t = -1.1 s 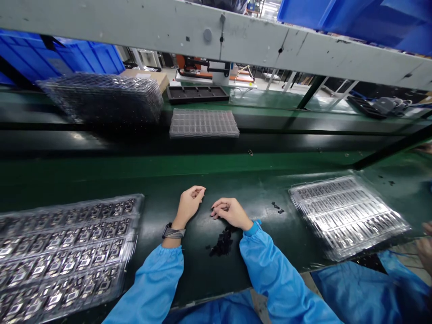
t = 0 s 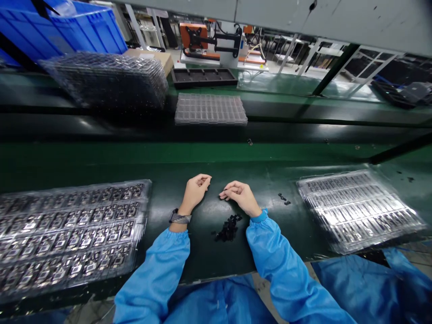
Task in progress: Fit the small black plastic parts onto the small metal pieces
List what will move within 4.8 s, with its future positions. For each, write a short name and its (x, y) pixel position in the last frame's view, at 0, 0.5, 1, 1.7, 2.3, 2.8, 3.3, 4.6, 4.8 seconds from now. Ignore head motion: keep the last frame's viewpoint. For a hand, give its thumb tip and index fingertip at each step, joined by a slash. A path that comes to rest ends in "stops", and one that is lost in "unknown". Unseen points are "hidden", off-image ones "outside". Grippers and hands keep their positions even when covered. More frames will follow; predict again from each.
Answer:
small shiny metal piece: (250, 141) (250, 141) (250, 141) (250, 141) (250, 141) (272, 137) (294, 161) (215, 186) (218, 187)
small black plastic part: (220, 196) (221, 192) (221, 190) (225, 191) hidden hidden (229, 184) (225, 187) (225, 187)
left hand: (212, 179)/(211, 179) (212, 179)/(211, 180) (212, 179)/(211, 180) (211, 176)/(211, 177) (230, 145)/(226, 144) (230, 144)/(227, 140) (217, 161)/(213, 157) (221, 193)/(221, 185) (222, 194)/(222, 186)

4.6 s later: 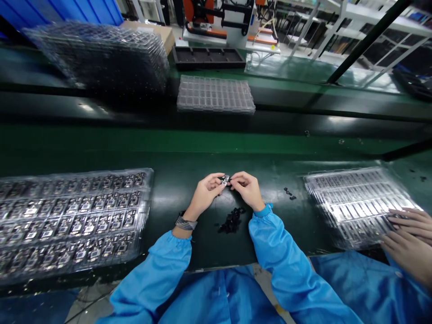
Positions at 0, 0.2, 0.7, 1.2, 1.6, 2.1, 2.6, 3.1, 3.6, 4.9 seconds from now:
small shiny metal piece: (225, 180) (227, 181) (228, 184) (228, 183) (228, 184) (228, 183) (228, 185) (227, 185) (231, 185) (60, 227)
left hand: (226, 186)/(225, 177) (227, 187)/(226, 177) (227, 188)/(228, 178) (227, 188)/(228, 179) (227, 188)/(228, 179) (228, 188)/(228, 179) (227, 188)/(228, 179) (228, 188)/(228, 179) (230, 188)/(228, 188) (74, 218)/(75, 225)

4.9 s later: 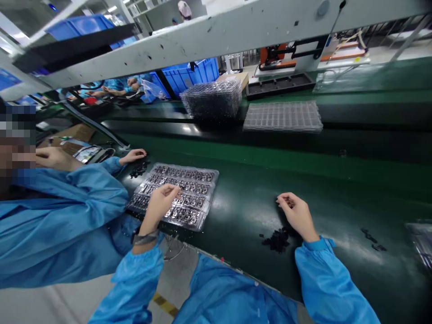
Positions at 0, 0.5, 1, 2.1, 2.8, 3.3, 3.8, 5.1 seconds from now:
small shiny metal piece: (181, 188) (184, 172) (183, 177) hidden hidden hidden hidden hidden
small black plastic part: hidden hidden hidden hidden hidden (267, 210) (286, 191) (285, 192)
left hand: (180, 188)/(179, 193) (184, 171)/(183, 174) (182, 176)/(181, 181) (263, 186)/(263, 189) (279, 180)/(278, 184) (280, 181)/(278, 184) (287, 193)/(285, 195) (285, 194)/(284, 195)
right hand: (278, 197)/(278, 200) (277, 197)/(277, 201) (278, 198)/(277, 201) (269, 230)/(267, 226) (260, 239)/(259, 234) (265, 210)/(270, 211) (287, 191)/(290, 192) (284, 193)/(287, 193)

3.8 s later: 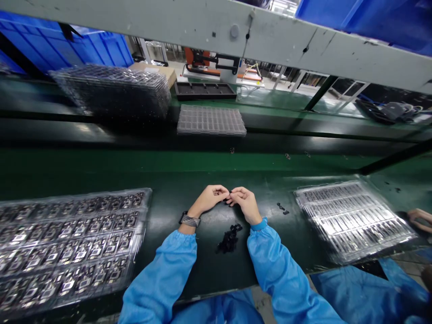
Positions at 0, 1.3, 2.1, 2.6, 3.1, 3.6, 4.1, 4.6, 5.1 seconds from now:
left hand: (231, 195)/(229, 196) (229, 196)/(229, 196) (229, 195)/(228, 197) (229, 196)/(229, 196) (229, 195)/(228, 194) (230, 196)/(228, 194) (229, 195)/(227, 193) (230, 196)/(227, 193) (221, 181)/(219, 185)

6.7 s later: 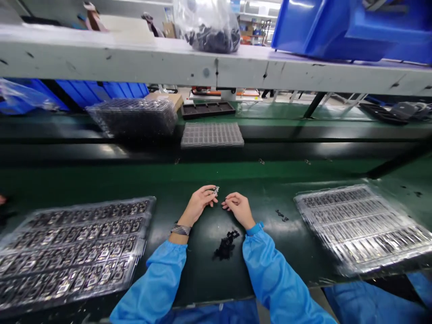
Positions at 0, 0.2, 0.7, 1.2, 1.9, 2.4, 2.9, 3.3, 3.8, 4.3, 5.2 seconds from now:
small shiny metal piece: (216, 191) (210, 195) (205, 196) stops
left hand: (216, 196)/(215, 188) (218, 201)/(217, 194) (222, 206)/(223, 200) stops

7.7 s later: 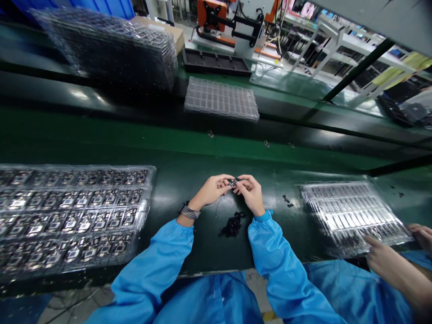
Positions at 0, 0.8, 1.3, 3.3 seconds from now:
right hand: (237, 183)/(239, 179) (236, 182)/(237, 185) (236, 182)/(237, 186) (232, 187)/(231, 189)

